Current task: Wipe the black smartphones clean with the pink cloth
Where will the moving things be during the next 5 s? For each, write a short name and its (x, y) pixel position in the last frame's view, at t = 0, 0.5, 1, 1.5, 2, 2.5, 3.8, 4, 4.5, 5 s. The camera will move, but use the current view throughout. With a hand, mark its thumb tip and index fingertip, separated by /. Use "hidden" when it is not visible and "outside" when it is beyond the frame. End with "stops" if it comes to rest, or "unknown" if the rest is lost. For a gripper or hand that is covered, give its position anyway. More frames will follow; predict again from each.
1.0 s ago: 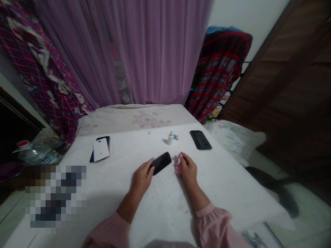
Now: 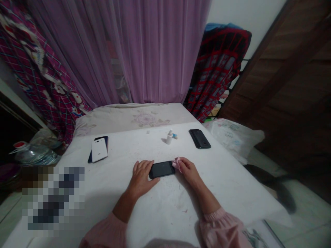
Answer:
pink cloth: (176, 164) (169, 162) (163, 160) (153, 171) (170, 166) (166, 159) (157, 172) (167, 164) (167, 165) (157, 156)
right hand: (177, 159)/(174, 161) (170, 160)/(168, 161) (164, 158)/(165, 162) (154, 168)/(155, 171) (170, 165)/(171, 167) (166, 157)/(167, 160) (159, 170)/(157, 171) (168, 163)/(165, 164) (168, 162)/(165, 165) (158, 155)/(156, 156)

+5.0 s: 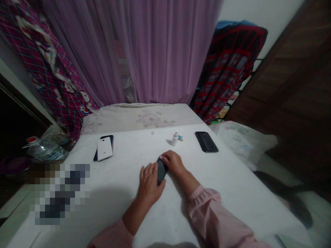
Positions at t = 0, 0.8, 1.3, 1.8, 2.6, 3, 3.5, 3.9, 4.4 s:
pink cloth: (161, 158) (160, 156) (179, 165) (172, 162) hidden hidden hidden hidden (172, 173)
left hand: (161, 179)/(158, 163) (160, 178)/(159, 163) (154, 180)/(150, 166) (155, 177)/(154, 163) stops
right hand: (162, 157)/(160, 157) (162, 156)/(160, 157) (181, 162)/(179, 163) (174, 161)/(171, 161) (171, 164)/(166, 163) (156, 168)/(151, 166) (157, 174)/(153, 177) (157, 174)/(152, 176) (173, 173)/(168, 174)

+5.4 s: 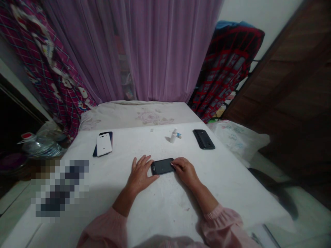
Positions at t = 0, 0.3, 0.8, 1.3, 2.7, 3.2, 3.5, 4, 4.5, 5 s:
black smartphone: (163, 166) (163, 166) (163, 166) (163, 166) (163, 164) (161, 159) (160, 158) (160, 157) (161, 159) (160, 161)
pink cloth: (172, 164) (171, 163) (174, 166) hidden (172, 162) (163, 155) (152, 155) (164, 156) (177, 157) (174, 162)
left hand: (156, 175)/(154, 162) (156, 175)/(154, 162) (156, 175)/(154, 162) (156, 175)/(154, 162) (156, 172)/(155, 159) (154, 164)/(153, 153) (153, 165)/(152, 153) (153, 166)/(151, 154) (152, 167)/(152, 154) (153, 169)/(152, 155)
right hand: (173, 163)/(170, 164) (173, 163)/(170, 163) (176, 166)/(172, 166) (171, 159)/(166, 159) (175, 162)/(170, 163) (163, 154)/(161, 155) (153, 154)/(151, 155) (156, 163)/(153, 165) (179, 157)/(177, 156) (180, 155)/(179, 153)

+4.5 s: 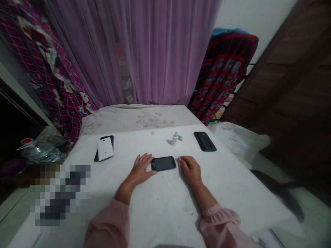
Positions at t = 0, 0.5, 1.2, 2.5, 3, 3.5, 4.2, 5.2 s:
pink cloth: (179, 161) (176, 165) (185, 160) (172, 165) (170, 162) (171, 165) (173, 168) (172, 160)
right hand: (182, 160)/(179, 160) (183, 159)/(181, 156) (183, 157)/(184, 159) (168, 174)/(169, 160) (167, 170)/(168, 157) (167, 174)/(170, 160) (170, 179)/(172, 164) (167, 167)/(168, 156)

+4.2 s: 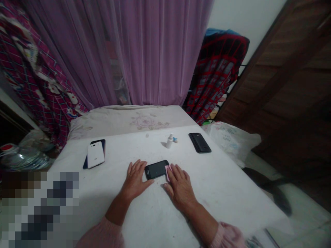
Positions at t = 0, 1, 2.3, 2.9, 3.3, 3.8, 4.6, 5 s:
pink cloth: (168, 172) (167, 163) (168, 170) (169, 171) (159, 173) (154, 170) (161, 164) (166, 166)
right hand: (165, 183)/(167, 168) (162, 171)/(163, 159) (164, 182)/(166, 167) (165, 182)/(166, 168) (156, 188)/(154, 173) (150, 181)/(150, 169) (158, 172)/(157, 162) (162, 175)/(162, 165)

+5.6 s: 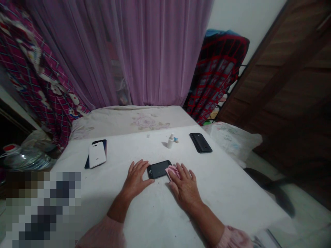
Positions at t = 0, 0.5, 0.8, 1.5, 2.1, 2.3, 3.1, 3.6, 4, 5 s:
pink cloth: (172, 172) (172, 169) (168, 165) (170, 168) (169, 167) (170, 168) (173, 170) (177, 164) (167, 164) (172, 164)
left hand: (152, 178)/(150, 165) (152, 179)/(151, 164) (150, 177)/(151, 163) (154, 175)/(152, 162) (154, 175)/(152, 162) (154, 175)/(152, 162) (155, 177)/(151, 162) (150, 176)/(151, 164) (152, 172)/(153, 167) (151, 169)/(153, 165)
right hand: (171, 182)/(168, 170) (171, 178)/(170, 166) (168, 169)/(167, 160) (170, 175)/(169, 165) (169, 175)/(168, 163) (168, 176)/(168, 164) (176, 174)/(172, 168) (177, 171)/(174, 161) (170, 172)/(164, 162) (177, 170)/(172, 161)

